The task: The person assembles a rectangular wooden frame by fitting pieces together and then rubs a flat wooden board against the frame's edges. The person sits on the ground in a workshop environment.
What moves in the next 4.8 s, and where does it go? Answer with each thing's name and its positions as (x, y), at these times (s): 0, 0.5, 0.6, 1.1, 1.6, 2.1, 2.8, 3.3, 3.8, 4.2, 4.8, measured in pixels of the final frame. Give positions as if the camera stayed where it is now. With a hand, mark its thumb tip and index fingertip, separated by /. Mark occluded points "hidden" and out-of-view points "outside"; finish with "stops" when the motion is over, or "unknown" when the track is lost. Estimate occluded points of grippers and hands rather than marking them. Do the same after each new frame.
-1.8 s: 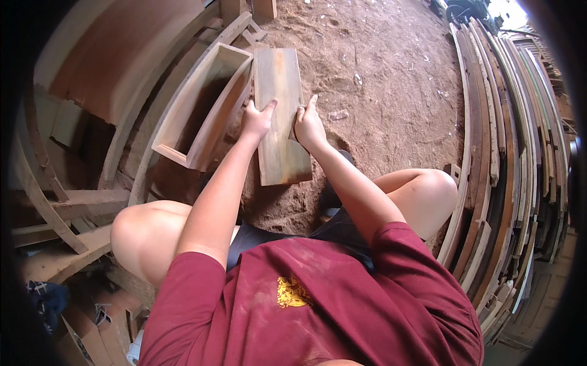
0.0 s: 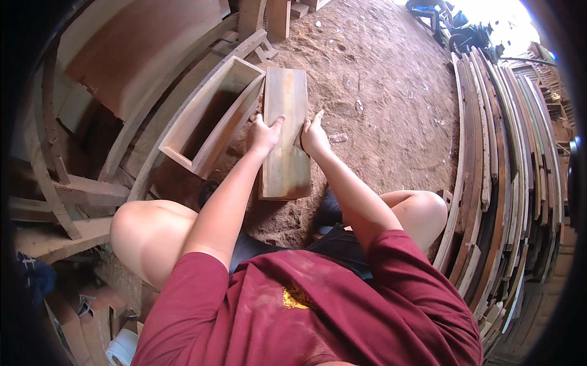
folded piece of sandpaper: (300, 138) (300, 131) (302, 152) (297, 130) (297, 127) (300, 138) (296, 118) (299, 149) (305, 173) (329, 156) (315, 148)
left hand: (283, 117)/(263, 118) (283, 118)/(265, 122) (284, 117)/(264, 121) (283, 117)/(266, 121) (283, 118)/(266, 121) (283, 119)/(264, 122) (283, 118)/(265, 121) (284, 117)/(266, 120) (281, 116)/(260, 109) (303, 143)/(282, 108) (296, 138)/(281, 111)
right hand: (305, 121)/(324, 113) (303, 121)/(313, 113) (303, 137)/(320, 124) (302, 115)/(321, 107) (304, 112)/(324, 106) (303, 123)/(322, 115) (301, 105)/(322, 101) (302, 129)/(322, 119) (304, 153)/(320, 135) (333, 139)/(340, 125) (316, 151)/(314, 144)

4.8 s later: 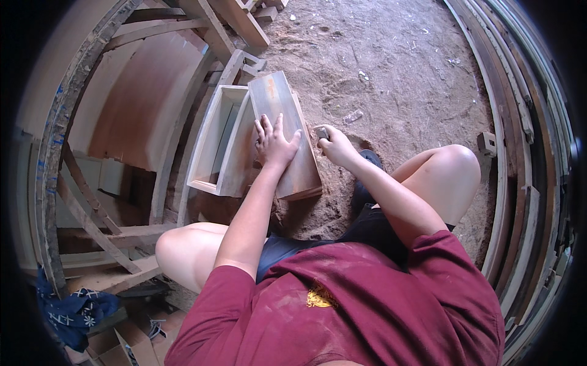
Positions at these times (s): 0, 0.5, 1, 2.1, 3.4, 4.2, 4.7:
folded piece of sandpaper: (320, 136) (325, 152) (319, 140) (307, 102) (294, 170) (285, 150) (291, 170)
left hand: (299, 134)/(277, 115) (298, 135)/(279, 116) (297, 133)/(282, 116) (256, 124)/(251, 120) (274, 146)/(283, 156) (268, 144)/(279, 150) (269, 143)/(279, 150)
right hand: (321, 138)/(318, 133) (317, 142)/(323, 145) (308, 130)/(321, 132) (303, 92)/(305, 93) (305, 169)/(290, 164) (301, 169)/(285, 159) (301, 179)/(285, 170)

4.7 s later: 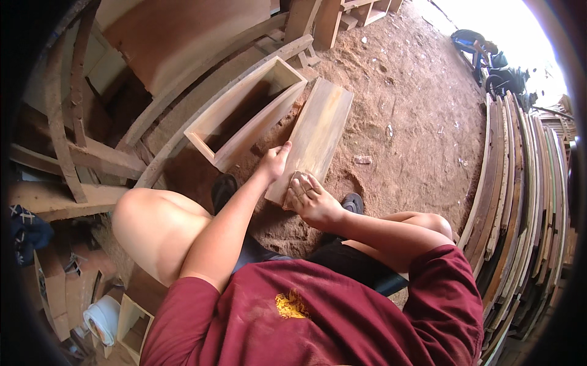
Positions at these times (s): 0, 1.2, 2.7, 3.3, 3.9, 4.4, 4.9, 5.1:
folded piece of sandpaper: (299, 182) (306, 156) (298, 177) (302, 166) (322, 142) (303, 163) (317, 150) (310, 150)
left hand: (290, 142)/(291, 152) (287, 140)/(290, 154) (288, 140)/(283, 153) (291, 140)/(289, 149) (294, 139)/(294, 156) (286, 138)/(288, 154) (288, 137)/(290, 156) (281, 134)/(284, 144)
right hand: (304, 195)/(293, 178) (305, 184)/(296, 166) (312, 190)/(298, 176) (311, 184)/(299, 173) (323, 172)/(311, 159) (311, 176)/(300, 165) (316, 176)/(305, 167) (319, 171)/(305, 160)

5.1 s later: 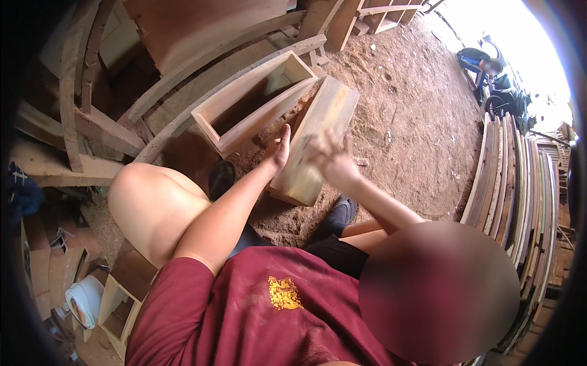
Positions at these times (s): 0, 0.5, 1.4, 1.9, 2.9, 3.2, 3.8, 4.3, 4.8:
folded piece of sandpaper: (314, 145) (321, 137) (302, 153) (326, 140) (347, 97) (333, 118) (329, 115) (325, 115) (331, 119)
left hand: (288, 125)/(287, 137) (295, 135)/(310, 148) (291, 129)/(289, 150) (303, 136)/(295, 137) (303, 140)/(291, 140) (303, 139)/(287, 136) (305, 141)/(287, 139) (306, 144)/(287, 134) (311, 147)/(291, 138)
right hand: (321, 165)/(308, 153) (316, 169)/(307, 156) (316, 169)/(302, 159) (310, 163)/(325, 142) (321, 97)/(345, 89) (307, 122)/(334, 107) (303, 117)/(327, 106) (297, 122)/(324, 107) (305, 127)/(330, 110)

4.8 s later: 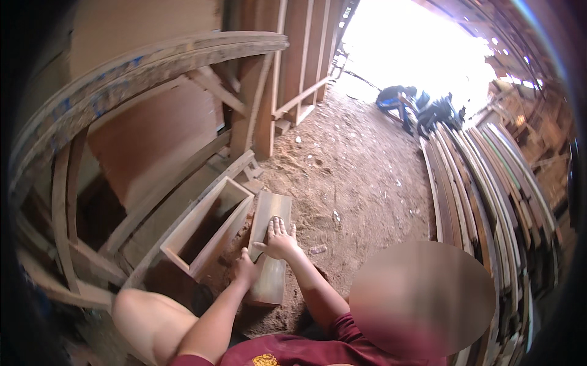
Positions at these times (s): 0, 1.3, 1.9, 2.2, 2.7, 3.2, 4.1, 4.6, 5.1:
folded piece of sandpaper: (275, 226) (273, 212) (268, 228) (281, 204) (277, 204) (278, 220) (280, 209) stops
right hand: (256, 241)/(273, 219) (252, 229)/(269, 206) (250, 247)/(265, 220) (257, 218)/(275, 197) (265, 213)/(278, 197) (262, 235)/(277, 212) (259, 226)/(276, 200) (257, 225)/(275, 198) (251, 222)/(271, 196)

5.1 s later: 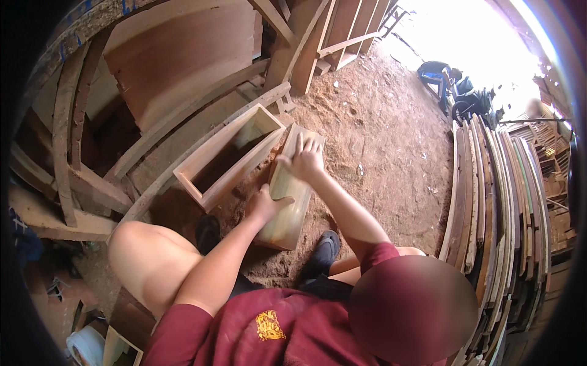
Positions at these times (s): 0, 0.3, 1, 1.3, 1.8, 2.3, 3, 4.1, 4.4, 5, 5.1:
wooden drawer box with yellow-streaked side: (290, 187) (290, 187) (289, 187) (290, 187) (296, 210) stops
folded piece of sandpaper: (307, 148) (310, 140) (303, 147) (304, 176) (309, 186) (313, 172) (315, 166) (307, 156) (308, 159) stops
left hand: (293, 200)/(270, 190) (294, 200)/(269, 189) (293, 201)/(269, 190) (292, 199)/(273, 192) (300, 226)/(286, 226) (303, 210)/(292, 183) (309, 217)/(296, 187) (205, 278)/(202, 262) (215, 283)/(211, 279) (247, 228)/(239, 225) (270, 185)/(259, 178)
right hand: (278, 156)/(305, 133) (281, 145)/(309, 126) (275, 163)/(300, 134) (298, 193)/(303, 175) (305, 192)/(309, 182) (308, 174)/(328, 161) (309, 166)/(319, 152) (304, 159)/(315, 144) (306, 161)/(313, 150) (301, 160)/(312, 145) (300, 165)/(312, 149)

